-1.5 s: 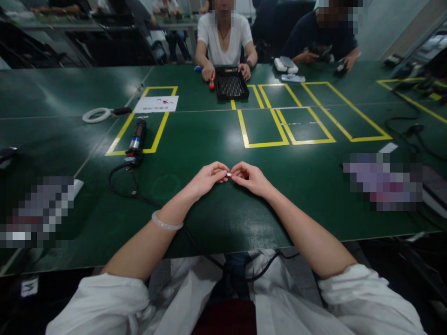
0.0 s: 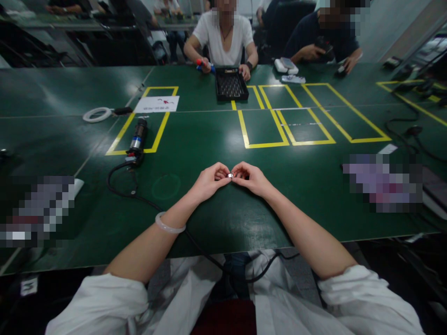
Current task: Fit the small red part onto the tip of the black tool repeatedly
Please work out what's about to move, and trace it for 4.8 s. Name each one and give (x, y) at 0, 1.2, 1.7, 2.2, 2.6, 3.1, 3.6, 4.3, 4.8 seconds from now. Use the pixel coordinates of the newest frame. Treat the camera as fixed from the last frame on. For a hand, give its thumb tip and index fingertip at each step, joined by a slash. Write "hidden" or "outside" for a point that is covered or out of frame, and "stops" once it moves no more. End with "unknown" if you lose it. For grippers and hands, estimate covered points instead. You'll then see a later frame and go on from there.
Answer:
black corded electric screwdriver: (138, 140) (138, 140) (138, 140) (137, 141) (140, 142) (151, 143) (188, 146) (230, 156) (230, 156)
left hand: (233, 180)/(229, 175) (232, 179)/(230, 175) (181, 151)/(178, 149) (149, 159)/(134, 154) (155, 158)/(139, 152) (165, 160)/(150, 150) (197, 167)/(188, 151) (229, 183)/(229, 163) (233, 180)/(227, 161)

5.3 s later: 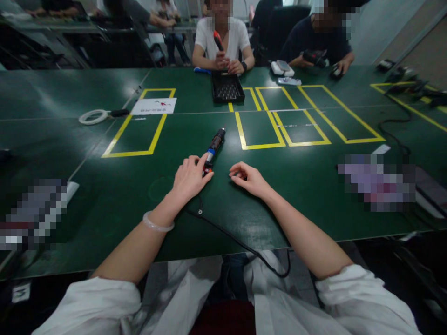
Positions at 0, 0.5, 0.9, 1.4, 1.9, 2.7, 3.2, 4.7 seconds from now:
black corded electric screwdriver: (213, 151) (138, 144) (130, 147) stops
small red part: (208, 170) (140, 162) (133, 162) (170, 153) (226, 177) stops
left hand: (212, 173)/(207, 154) (146, 161)/(133, 151) (138, 164)/(125, 156) (172, 157)/(171, 153) (229, 175)/(227, 176) (229, 182)/(226, 178) stops

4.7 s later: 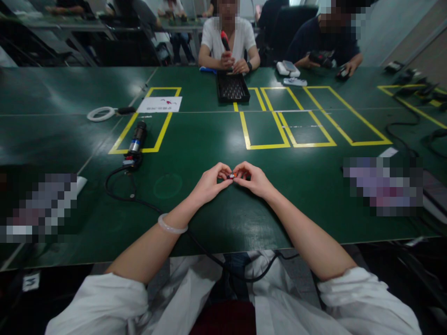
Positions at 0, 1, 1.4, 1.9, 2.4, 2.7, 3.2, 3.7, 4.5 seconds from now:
black corded electric screwdriver: (136, 144) (136, 144) (136, 144) (136, 144) (143, 144) (181, 146) (234, 157) (235, 157) (218, 152)
left hand: (233, 181)/(231, 175) (232, 178)/(232, 176) (214, 162)/(216, 160) unknown

